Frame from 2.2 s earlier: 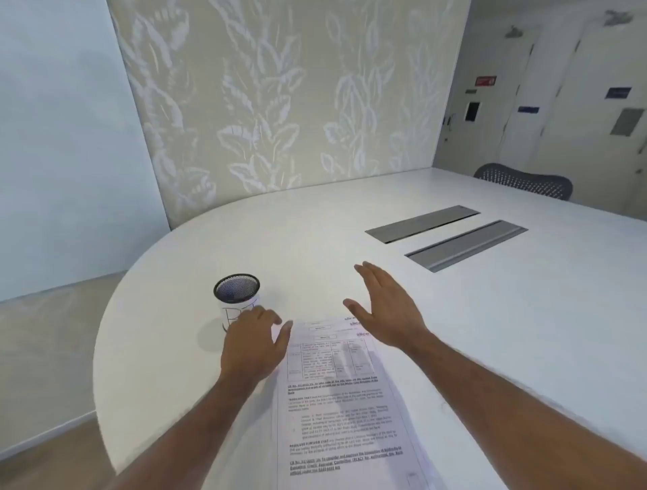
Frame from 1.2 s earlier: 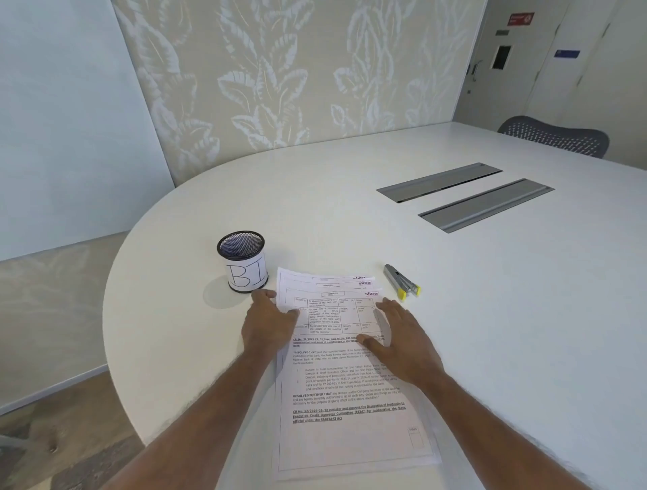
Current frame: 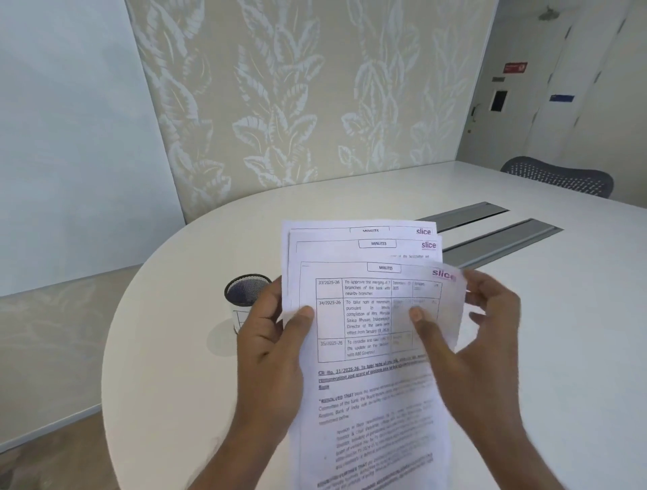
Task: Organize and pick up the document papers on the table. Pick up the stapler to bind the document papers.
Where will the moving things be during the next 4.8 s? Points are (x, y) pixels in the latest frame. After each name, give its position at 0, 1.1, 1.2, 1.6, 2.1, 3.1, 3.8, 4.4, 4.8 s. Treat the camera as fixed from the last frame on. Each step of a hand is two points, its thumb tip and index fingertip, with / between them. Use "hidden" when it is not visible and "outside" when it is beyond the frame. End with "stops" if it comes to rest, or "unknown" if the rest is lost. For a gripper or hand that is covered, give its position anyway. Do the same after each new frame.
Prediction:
stack of printed document papers: (369, 364) (373, 363) (365, 369) (353, 385) (344, 377) (352, 368) (338, 384) (347, 394) (341, 400)
left hand: (305, 314)/(313, 280) (350, 223)/(336, 193) (360, 252)/(347, 251) (334, 282)/(308, 291) (324, 293)/(312, 304) (335, 285)/(325, 296) (339, 280)/(360, 270) (368, 264)/(367, 275) (386, 268)/(362, 281)
right hand: (412, 309)/(459, 275) (401, 281)/(380, 278) (394, 285)/(376, 281) (424, 292)/(416, 300) (394, 333)/(412, 323) (397, 322)/(394, 316) (398, 323)/(381, 317) (412, 319)/(390, 318) (415, 313)/(393, 315)

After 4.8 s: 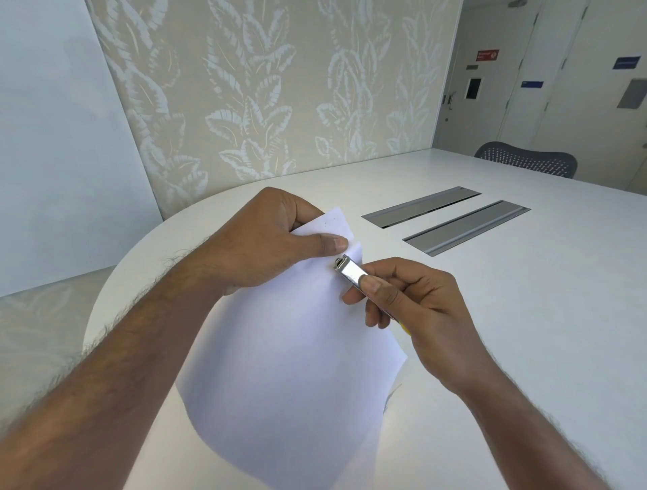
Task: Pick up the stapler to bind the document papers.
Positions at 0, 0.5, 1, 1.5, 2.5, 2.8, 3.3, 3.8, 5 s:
stack of printed document papers: (298, 359) (296, 367) (298, 367) (313, 365) (312, 373) (311, 374) (310, 368) (305, 366) (311, 369)
small silver and yellow stapler: (366, 285) (375, 285) (357, 310) (359, 283) (365, 295) (369, 296) (372, 293) (369, 284) (360, 299)
left hand: (344, 242)/(323, 256) (340, 242)/(324, 253) (331, 238)/(313, 250) (334, 250)/(333, 255) (333, 278)/(344, 264) (331, 277)/(339, 265) (328, 276)/(331, 267) (328, 264)/(324, 266) (327, 254)/(332, 246)
right hand: (370, 281)/(351, 284) (363, 288)/(355, 273) (354, 307)/(348, 289) (366, 288)/(354, 280) (365, 281)/(354, 295) (371, 275)/(353, 292) (371, 273)/(351, 280) (371, 282)/(365, 282) (352, 297)/(352, 280)

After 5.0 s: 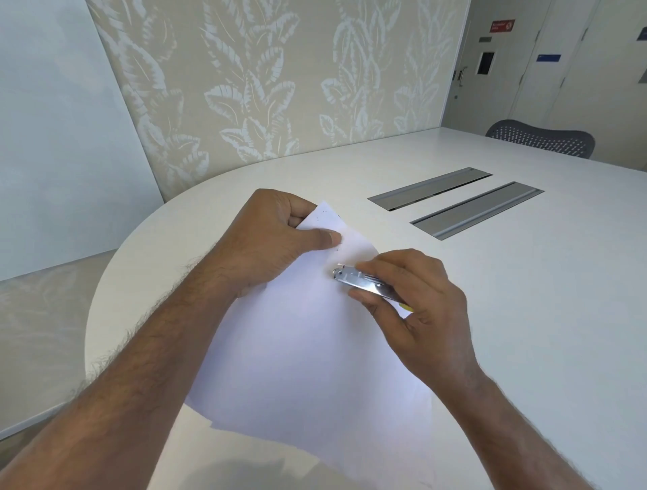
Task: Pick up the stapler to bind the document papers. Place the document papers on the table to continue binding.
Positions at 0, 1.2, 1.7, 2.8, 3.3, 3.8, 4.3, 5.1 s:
stack of printed document papers: (318, 359) (331, 352) (332, 352) (347, 342) (391, 274) (418, 329) (380, 360) (385, 364)
small silver and yellow stapler: (371, 286) (401, 271) (383, 279) (422, 277) (450, 232) (386, 356) (386, 378) (368, 375)
left hand: (336, 238)/(341, 229) (352, 260)/(342, 247) (348, 261)/(353, 243) (339, 252)/(339, 246) (344, 197)/(349, 180) (314, 322)/(318, 319) (286, 387)/(295, 383) (283, 373)/(278, 352)
right hand: (362, 284)/(362, 265) (395, 254)/(387, 263) (376, 265)/(375, 273) (397, 305)/(400, 273) (427, 234)/(430, 210) (412, 355)/(393, 339) (367, 384)/(368, 370) (352, 378)/(353, 370)

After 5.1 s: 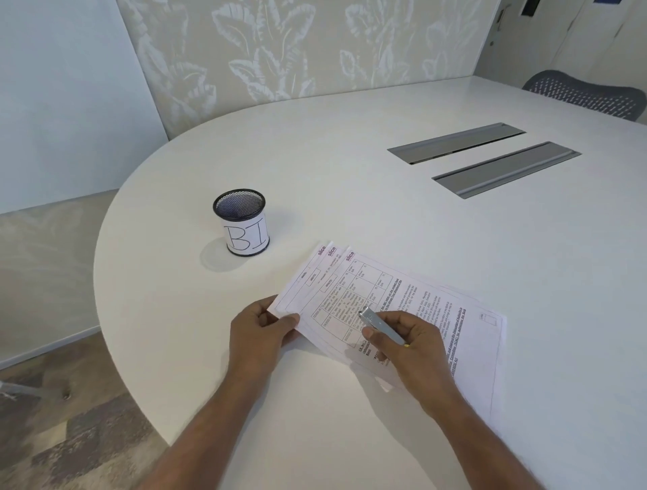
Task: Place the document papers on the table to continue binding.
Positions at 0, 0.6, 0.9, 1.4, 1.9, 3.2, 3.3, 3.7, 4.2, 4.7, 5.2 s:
stack of printed document papers: (399, 318) (398, 325) (399, 327) (399, 330) (395, 324) (396, 321) (393, 319) (391, 318) (390, 323) (392, 328) (395, 331)
small silver and yellow stapler: (383, 327) (331, 323) (331, 326) (326, 327) (324, 322) (324, 321) (323, 322) (323, 320) (322, 315) (324, 316) (327, 328)
left hand: (294, 319)/(290, 298) (292, 322)/(294, 303) (293, 322)/(298, 304) (296, 323)/(299, 305) (298, 324)/(307, 310) (296, 319)/(306, 313) (295, 314)/(308, 314) (294, 310)/(308, 316) (289, 312)/(303, 316) (296, 318)/(303, 315) (295, 321)/(301, 321)
right hand: (366, 329)/(367, 321) (321, 327)/(316, 319) (321, 329)/(316, 320) (318, 330)/(317, 321) (315, 322)/(316, 319) (320, 324)/(318, 314) (320, 325)/(318, 315) (315, 322)/(312, 316) (314, 314)/(315, 320) (314, 315)/(331, 332) (313, 310)/(327, 335)

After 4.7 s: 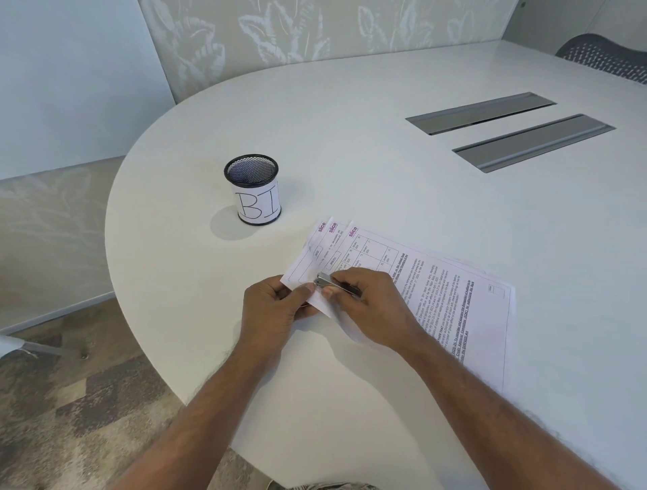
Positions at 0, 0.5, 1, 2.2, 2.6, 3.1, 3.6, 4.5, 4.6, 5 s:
stack of printed document papers: (407, 301) (410, 305) (412, 303) (417, 308) (417, 308) (418, 310) (419, 314) (419, 315) (419, 318) (420, 320)
small silver and yellow stapler: (338, 286) (341, 298) (336, 287) (338, 288) (338, 288) (333, 291) (341, 288) (346, 287) (349, 284) (353, 278)
left hand: (309, 288)/(315, 285) (307, 290)/(314, 291) (314, 288)/(312, 294) (312, 293)/(312, 297) (310, 295)/(310, 298) (311, 297)/(314, 295) (310, 296)/(314, 296) (309, 293)/(315, 288) stops
right hand: (327, 285)/(344, 303) (326, 280)/(340, 306) (328, 288)/(329, 287) (327, 285)/(354, 305) (328, 287)/(348, 303) (338, 293)/(329, 284) (327, 287)/(352, 306) (333, 291)/(332, 285) (335, 286)/(336, 284) (340, 281)/(343, 281)

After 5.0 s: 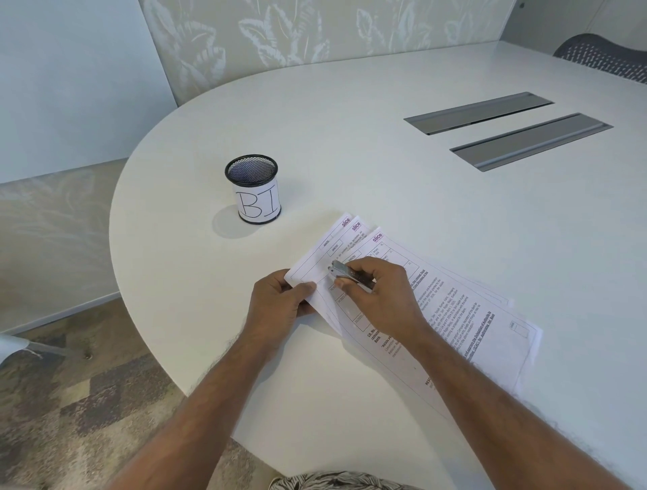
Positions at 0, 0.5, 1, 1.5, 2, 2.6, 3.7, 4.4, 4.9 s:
small silver and yellow stapler: (351, 275) (353, 284) (348, 290) (343, 291) (342, 287) (347, 297) (352, 284) (341, 293) (340, 291)
right hand: (338, 277)/(341, 278) (340, 281)/(347, 289) (335, 290)/(344, 298) (332, 292)/(339, 299) (330, 288)/(322, 275) (335, 280)/(327, 292) (340, 283)/(333, 279) (326, 294)/(332, 291) (328, 292)/(319, 278)

